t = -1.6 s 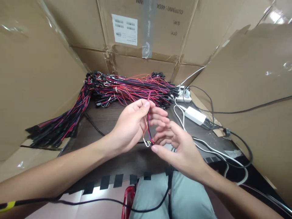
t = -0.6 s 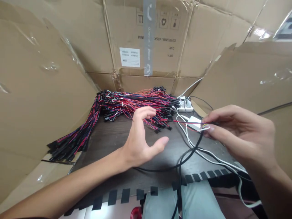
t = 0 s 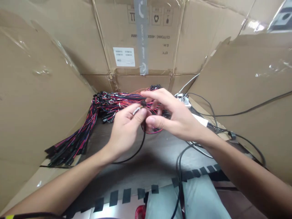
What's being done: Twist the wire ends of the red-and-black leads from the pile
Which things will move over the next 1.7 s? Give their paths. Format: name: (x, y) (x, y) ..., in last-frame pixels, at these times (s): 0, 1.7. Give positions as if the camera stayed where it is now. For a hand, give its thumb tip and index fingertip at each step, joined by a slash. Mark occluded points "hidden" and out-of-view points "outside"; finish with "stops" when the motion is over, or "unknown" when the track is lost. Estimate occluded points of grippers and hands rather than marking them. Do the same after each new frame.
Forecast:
red-and-black wire lead with connectors: (150, 129) (128, 126)
left hand: (152, 108)/(150, 120) (103, 112)/(104, 117)
right hand: (145, 121)/(139, 101) (149, 130)/(147, 131)

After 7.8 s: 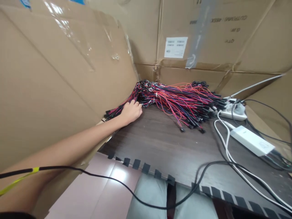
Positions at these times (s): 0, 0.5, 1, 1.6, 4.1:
left hand: (140, 108)/(138, 108) (138, 107)/(138, 107) (139, 103)/(137, 104) (142, 94)/(142, 95) (154, 98)/(150, 92)

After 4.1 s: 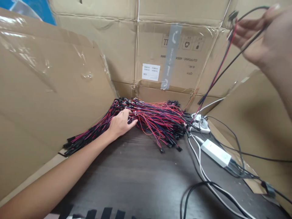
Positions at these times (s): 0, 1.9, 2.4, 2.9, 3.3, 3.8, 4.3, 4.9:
red-and-black wire lead with connectors: (221, 67) hidden (227, 100) (217, 107) (209, 111) (211, 112) (214, 109) (214, 122)
left hand: (135, 120)/(131, 114) (132, 123)/(135, 121) (135, 121)/(134, 117) (149, 122)/(153, 118) (162, 126)/(169, 120) (160, 127)/(162, 128) (160, 129)/(156, 133) (160, 130)/(162, 128)

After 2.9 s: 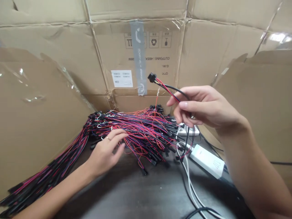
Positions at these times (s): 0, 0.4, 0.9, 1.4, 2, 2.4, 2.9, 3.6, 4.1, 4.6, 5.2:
red-and-black wire lead with connectors: (188, 125) (181, 130) (181, 133) (181, 131) (179, 159) (192, 146) (160, 142) (136, 138) (132, 145) (129, 164) (140, 156)
left hand: (122, 144)/(128, 137) (140, 145)/(147, 136) (138, 147)/(141, 146) (136, 151)/(132, 157) (138, 150)/(142, 146) (133, 150)/(144, 142) unknown
right hand: (176, 106)/(169, 107) (165, 115)/(159, 116) (169, 113)/(164, 114) (172, 111)/(164, 105) (166, 143)/(153, 143) (203, 112)/(192, 109) unknown

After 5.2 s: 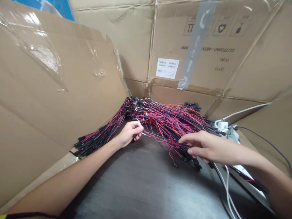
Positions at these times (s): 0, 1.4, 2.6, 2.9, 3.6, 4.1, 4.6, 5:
red-and-black wire lead with connectors: (178, 144) (176, 171) (173, 155) (175, 153) (175, 160) (177, 161) (174, 150) (170, 146)
left hand: (147, 129)/(141, 131) (159, 154)/(152, 156) (147, 149)/(146, 147) (142, 143)/(140, 141) (142, 139)/(142, 138) (144, 138)/(142, 137) (137, 132)/(136, 134) (161, 129)/(163, 131)
right hand: (188, 151)/(179, 148) (175, 171)/(174, 173) (177, 162)/(174, 164) (180, 160)/(179, 162) (183, 159)/(182, 167) (223, 198)/(224, 198) (229, 170)/(232, 176) (204, 137)/(198, 140)

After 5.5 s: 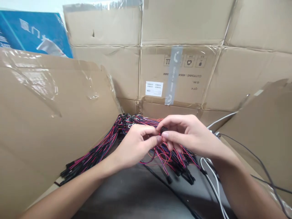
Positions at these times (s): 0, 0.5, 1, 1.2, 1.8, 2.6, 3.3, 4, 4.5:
left hand: (164, 137)/(164, 147) (166, 137)/(164, 137) (163, 136)/(163, 138) (164, 137)/(163, 139) (162, 140)/(163, 140) (163, 138)/(163, 144) (160, 136)/(163, 141) (158, 142)/(161, 144) (155, 143)/(158, 145)
right hand: (163, 136)/(157, 135) (168, 132)/(163, 133) (166, 136)/(162, 133) (167, 136)/(163, 133) (164, 135)/(163, 134) (165, 132)/(163, 133) (166, 129)/(165, 130) (167, 136)/(164, 134) (166, 133)/(165, 133)

